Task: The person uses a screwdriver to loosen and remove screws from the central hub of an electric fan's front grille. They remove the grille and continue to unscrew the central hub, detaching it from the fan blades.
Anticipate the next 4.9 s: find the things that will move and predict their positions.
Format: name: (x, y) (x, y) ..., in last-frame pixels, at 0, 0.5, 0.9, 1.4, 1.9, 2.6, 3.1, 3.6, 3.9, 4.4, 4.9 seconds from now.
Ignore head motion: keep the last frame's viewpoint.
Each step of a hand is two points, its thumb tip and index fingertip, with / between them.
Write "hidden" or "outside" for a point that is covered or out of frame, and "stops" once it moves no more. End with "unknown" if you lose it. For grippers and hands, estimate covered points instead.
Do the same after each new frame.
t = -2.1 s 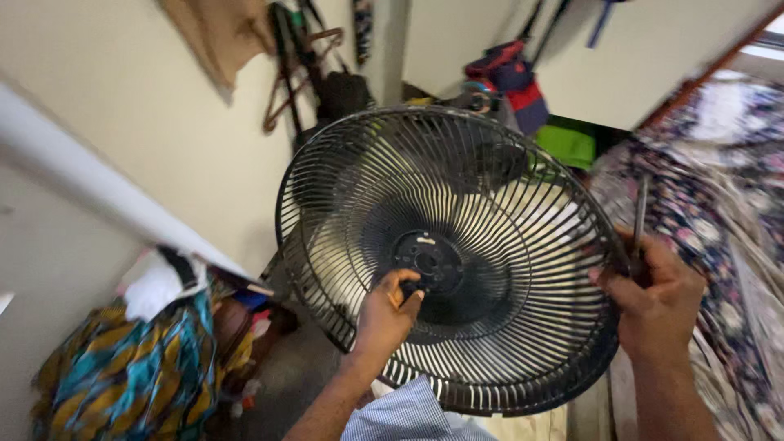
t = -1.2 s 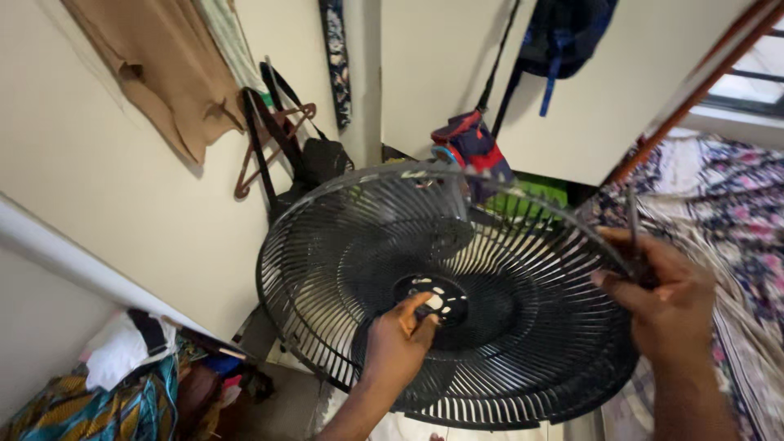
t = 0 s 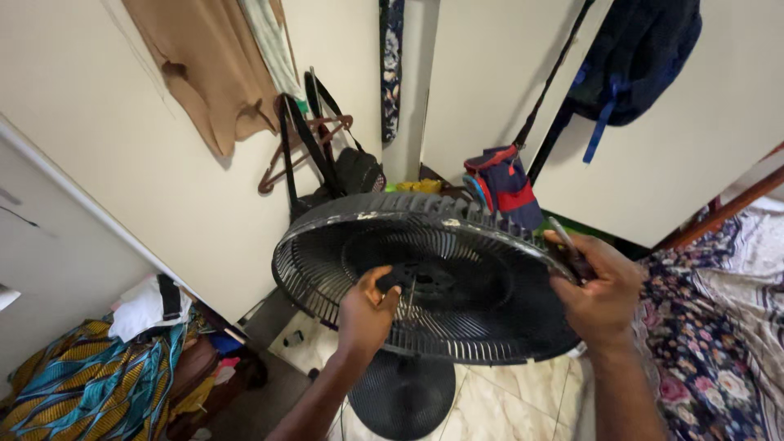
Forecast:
black round fan grille: (423, 279) (420, 278) (420, 283) (412, 282) (397, 295) stops
purple-handled screwdriver: (576, 255) (571, 292) (583, 308) (637, 345) (512, 394) (442, 366) (423, 375) (399, 381) (374, 390) (330, 438) outside
small metal screw: hidden hidden hidden hidden (402, 333) (408, 364) hidden hidden hidden hidden hidden
left hand: (397, 291)/(388, 270) (402, 297)/(393, 283) (411, 295)/(403, 281) (408, 308)/(408, 285) (395, 301)/(411, 302) (406, 349)/(417, 321) (373, 354)/(390, 347) (373, 384)/(381, 389) (325, 382)/(334, 385) (282, 391)/(286, 395) (272, 401)/(284, 403)
right hand: (555, 267)/(554, 234) (549, 280)/(555, 250) (537, 317)/(577, 275) (614, 371)/(607, 319) (489, 402)/(475, 382) (422, 371)/(422, 353) (398, 384)/(397, 373) (381, 391)/(390, 377) (355, 400)/(362, 380) outside/(333, 427) outside

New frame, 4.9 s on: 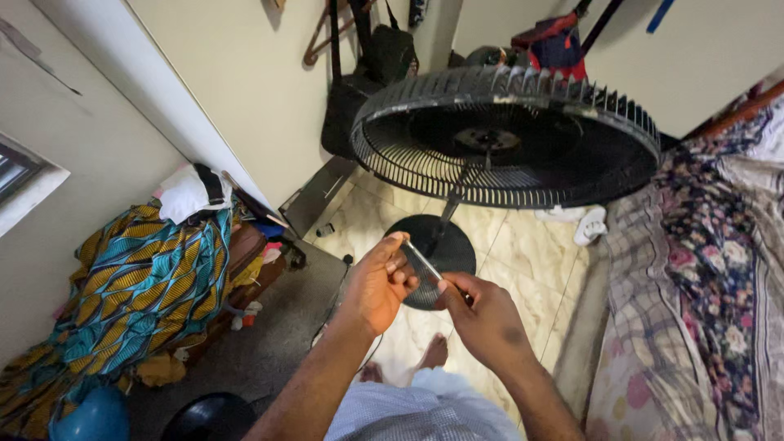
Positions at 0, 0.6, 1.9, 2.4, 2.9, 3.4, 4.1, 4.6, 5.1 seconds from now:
black round fan grille: (494, 138) (494, 138) (494, 138) (494, 138) (494, 138) (494, 138) (522, 129) stops
purple-handled screwdriver: (443, 282) (438, 269) (417, 233) (434, 239) (470, 236) (526, 188) (559, 124) (567, 121) (571, 117)
left hand: (394, 238)/(402, 241) (368, 244)/(375, 249) (383, 212)/(390, 221) (402, 221)/(406, 228) (440, 217)/(450, 217) (486, 172)/(487, 155) (512, 123)/(507, 108) (522, 112)/(511, 96) (527, 115)/(509, 103)
right hand: (444, 289)/(438, 281) (440, 270)/(424, 275) (419, 225)/(406, 230) (438, 234)/(424, 234) (474, 233)/(459, 232) (523, 194)/(522, 186) (546, 127)/(570, 104) (554, 121)/(575, 101) (559, 121)/(584, 101)

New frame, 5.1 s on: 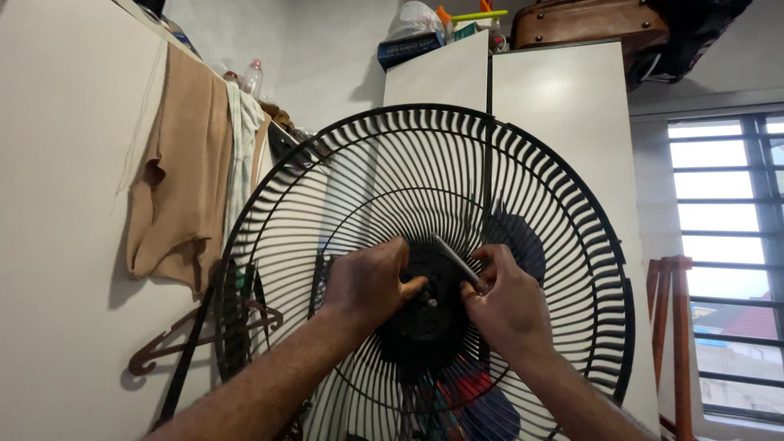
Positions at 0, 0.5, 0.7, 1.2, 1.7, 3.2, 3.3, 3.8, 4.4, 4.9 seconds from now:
purple-handled screwdriver: (475, 278) (463, 284) (465, 278) (462, 280) (456, 286) (470, 279) (470, 278) (465, 280) (464, 279) (462, 286)
left hand: (425, 284)/(398, 264) (426, 282)/(399, 264) (424, 281)/(397, 263) (421, 280)/(393, 262) (412, 282)/(387, 267) (417, 277)/(393, 255) (417, 277)/(390, 257) (415, 285)/(387, 269) (416, 287)/(388, 275) (392, 278)/(380, 278)
right hand: (465, 286)/(479, 256) (448, 292)/(454, 270) (445, 282)/(454, 265) (447, 289)/(454, 268) (449, 294)/(443, 266) (460, 289)/(469, 272) (461, 291)/(469, 274) (455, 289)/(462, 272) (460, 293)/(462, 276) (445, 283)/(473, 278)

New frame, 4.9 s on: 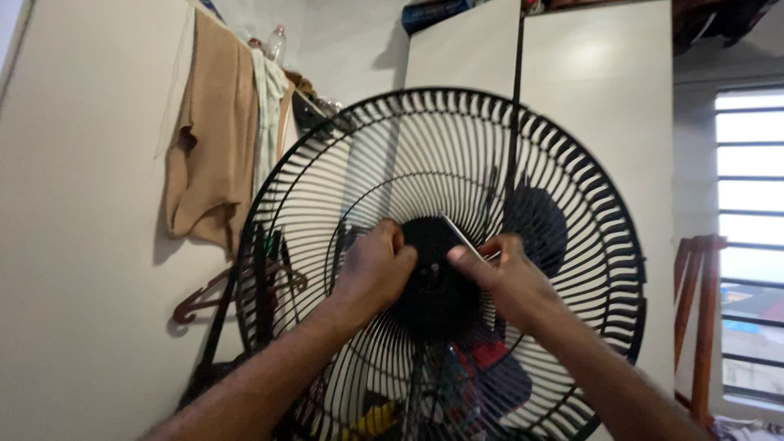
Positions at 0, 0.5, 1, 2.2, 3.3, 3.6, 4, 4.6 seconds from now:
purple-handled screwdriver: (479, 257) (434, 295) (449, 285) (456, 268) (430, 284) (439, 286) stops
small metal screw: hidden hidden hidden (412, 276) (380, 252) (383, 254) stops
left hand: (409, 248)/(397, 248) (379, 279)/(399, 275) (399, 266)/(407, 257) (407, 282)/(412, 276) (379, 255)/(368, 279) (376, 257)/(370, 275) stops
right hand: (461, 253)/(491, 250) (399, 299)/(413, 305) (411, 290)/(409, 293) (422, 273)/(439, 293) (422, 287)/(419, 285) (438, 290)/(434, 282) (443, 295)/(439, 294) (450, 305)/(443, 296)

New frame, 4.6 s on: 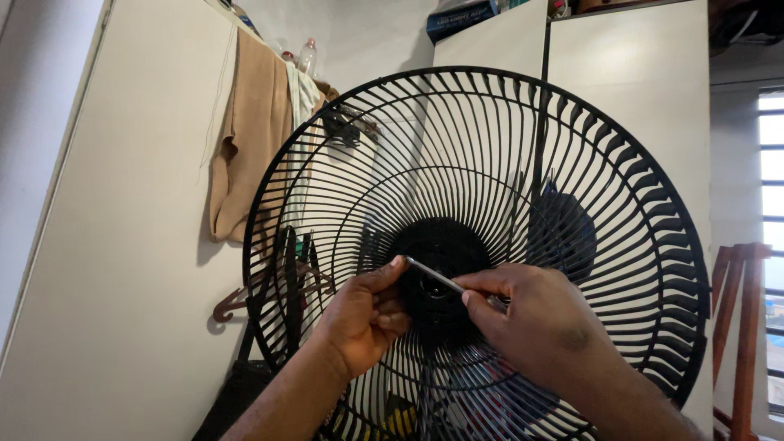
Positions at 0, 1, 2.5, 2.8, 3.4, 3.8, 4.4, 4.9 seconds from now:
purple-handled screwdriver: (466, 292) (488, 316) (507, 304) (512, 304) stops
small metal screw: (404, 257) (423, 260) (451, 236) (455, 240) (460, 234) (466, 229) (464, 232) (461, 237)
left hand: (395, 256)/(391, 275) (409, 256)/(417, 266) (441, 271)/(425, 245) (447, 270)/(431, 243) (449, 257)/(436, 245) (443, 258)/(425, 263) (443, 267)/(421, 266) (442, 273)/(426, 266)
right hand: (475, 306)/(468, 296) (478, 328)/(478, 311) (491, 301)/(498, 295) (496, 302)/(503, 294) (502, 303)/(504, 294) stops

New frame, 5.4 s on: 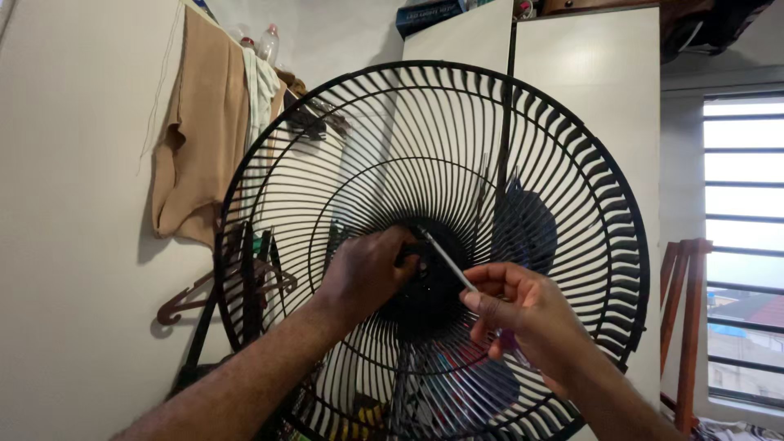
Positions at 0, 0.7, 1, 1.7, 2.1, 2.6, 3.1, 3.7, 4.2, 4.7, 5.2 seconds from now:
purple-handled screwdriver: (475, 293) (479, 293) (477, 292) (483, 293) (487, 299) (486, 302) (482, 296) (486, 294) (485, 294) (489, 293) (491, 295)
left hand: (415, 261)/(407, 243) (406, 262)/(411, 244) (408, 263)/(402, 250) (408, 264)/(397, 256) (409, 262)/(400, 251) (414, 262)/(408, 244) (416, 261)/(412, 247) (415, 256)/(414, 242) (414, 255)/(408, 216) stops
right hand: (465, 292)/(467, 285) (468, 290)/(466, 282) (466, 291)/(470, 283) (470, 290)/(471, 283) (481, 295)/(475, 286) (476, 295)/(472, 288) (471, 293)/(469, 288) (475, 290)/(474, 285) (473, 288)/(471, 284) (480, 288)/(478, 284) (482, 291)/(480, 285)

